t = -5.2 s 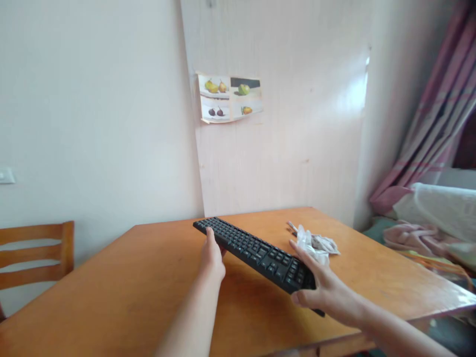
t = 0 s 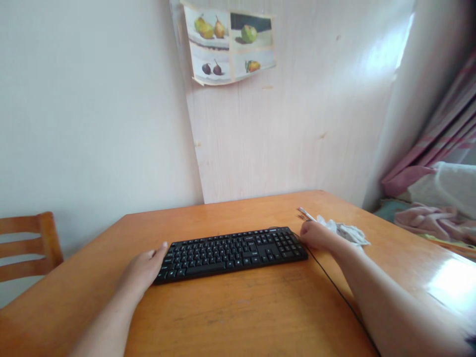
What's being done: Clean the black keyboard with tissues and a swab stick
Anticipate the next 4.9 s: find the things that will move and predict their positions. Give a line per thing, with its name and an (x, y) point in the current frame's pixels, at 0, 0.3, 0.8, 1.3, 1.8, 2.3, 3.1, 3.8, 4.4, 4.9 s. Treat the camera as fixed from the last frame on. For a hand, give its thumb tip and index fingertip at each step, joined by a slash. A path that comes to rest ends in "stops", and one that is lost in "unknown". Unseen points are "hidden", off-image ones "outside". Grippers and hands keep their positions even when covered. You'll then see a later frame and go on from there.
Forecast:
left hand: (168, 247)/(168, 261) (169, 245)/(166, 261) (184, 243)/(180, 230) (212, 264)/(207, 237) (211, 270)/(204, 239) (208, 265)/(194, 238) (214, 271)/(207, 240) (221, 275)/(213, 240) (227, 289)/(224, 251) (227, 285)/(223, 246)
right hand: (301, 239)/(305, 244) (302, 231)/(304, 239) (275, 237)/(271, 221) (270, 256)/(264, 228) (274, 266)/(269, 229) (276, 261)/(272, 226) unknown

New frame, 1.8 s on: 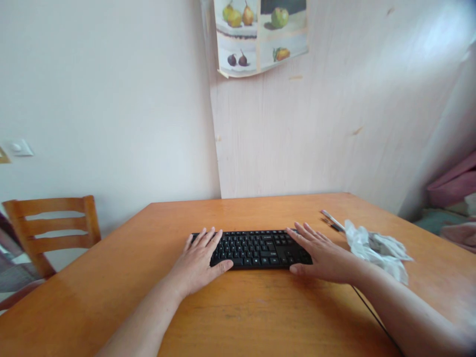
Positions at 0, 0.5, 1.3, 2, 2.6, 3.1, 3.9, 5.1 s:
black keyboard: (254, 249) (254, 249) (254, 249) (254, 249) (254, 249) (254, 249) (254, 248) (246, 223)
left hand: (228, 264)/(221, 233) (225, 258)/(212, 230) (231, 265)/(225, 233) (238, 270)/(231, 234) (244, 285)/(241, 247) (244, 280)/(241, 241) (198, 234)/(194, 250) (178, 220)/(183, 225)

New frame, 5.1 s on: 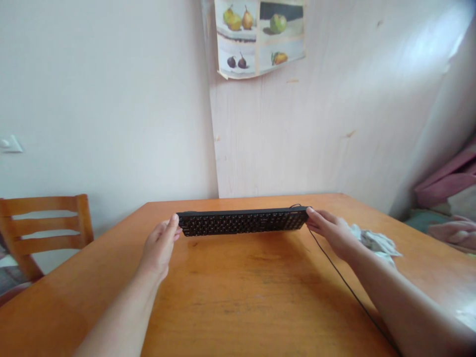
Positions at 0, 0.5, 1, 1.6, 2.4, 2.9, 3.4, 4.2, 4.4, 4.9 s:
black keyboard: (244, 221) (246, 232) (246, 240) stops
left hand: (177, 218)/(181, 223) (178, 222)/(179, 234) unknown

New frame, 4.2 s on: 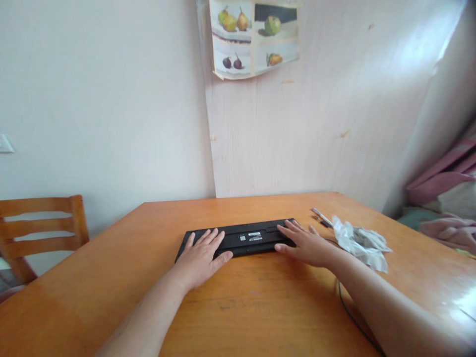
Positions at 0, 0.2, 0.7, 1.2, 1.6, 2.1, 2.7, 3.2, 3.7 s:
black keyboard: (245, 239) (245, 239) (245, 239) (245, 240) (244, 240) (245, 236) (249, 223) (244, 220) (248, 223)
left hand: (229, 255)/(225, 232) (237, 256)/(230, 223) (235, 259)/(231, 232) (200, 230)/(198, 231) (194, 224)/(200, 228) (195, 225)/(201, 228) (186, 228)/(189, 219) (189, 227)/(188, 215) (193, 226)/(192, 222)
right hand: (276, 248)/(276, 226) (264, 257)/(261, 224) (271, 257)/(267, 229) (287, 246)/(288, 220) (287, 242)/(288, 217) (287, 241)/(289, 215) (296, 222)/(302, 206) (298, 218)/(308, 201) (300, 215)/(307, 206)

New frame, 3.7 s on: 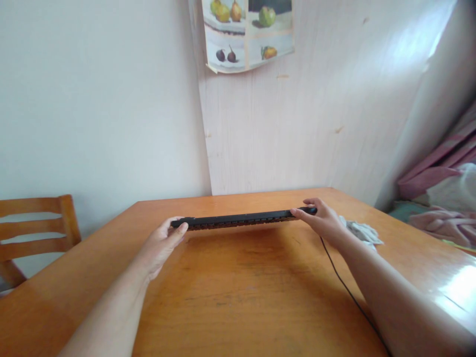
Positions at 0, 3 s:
black keyboard: (243, 219) (233, 241)
left hand: (187, 224)/(186, 219) (177, 222)/(174, 230)
right hand: (295, 210)/(302, 202) (296, 222)/(298, 225)

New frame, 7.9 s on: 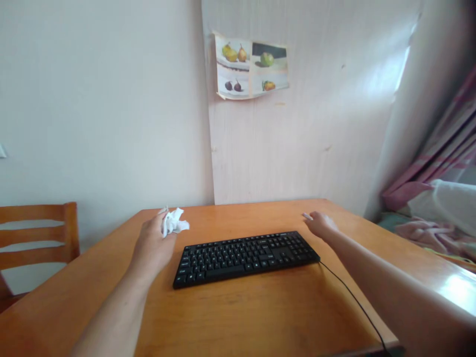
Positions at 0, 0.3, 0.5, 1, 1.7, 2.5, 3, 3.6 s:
crumpled white tissues: (182, 241) (144, 245) (147, 251) (147, 251) (123, 259) stops
white pen-shaped cleaning stick: (307, 216) (307, 216) (307, 216) (312, 222) (305, 216) (198, 241) (213, 243) (223, 236)
small black tool with thin swab stick: hidden hidden hidden (315, 231) (312, 229) (183, 246) (148, 260) hidden

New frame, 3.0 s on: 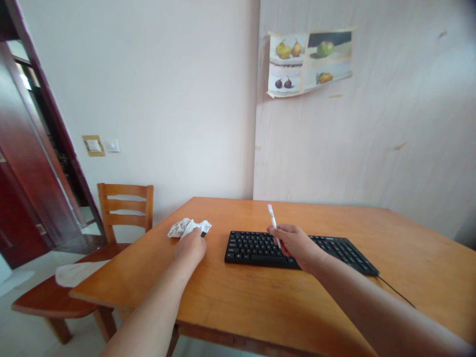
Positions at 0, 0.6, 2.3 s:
black keyboard: (297, 252) (297, 252) (286, 250)
white pen-shaped cleaning stick: (274, 224) (278, 222) (348, 239)
left hand: (200, 239)/(201, 237) (236, 218)/(237, 224) (243, 229)/(237, 234)
right hand: (268, 227)/(275, 240) (277, 230)/(280, 244) (338, 240)/(345, 239)

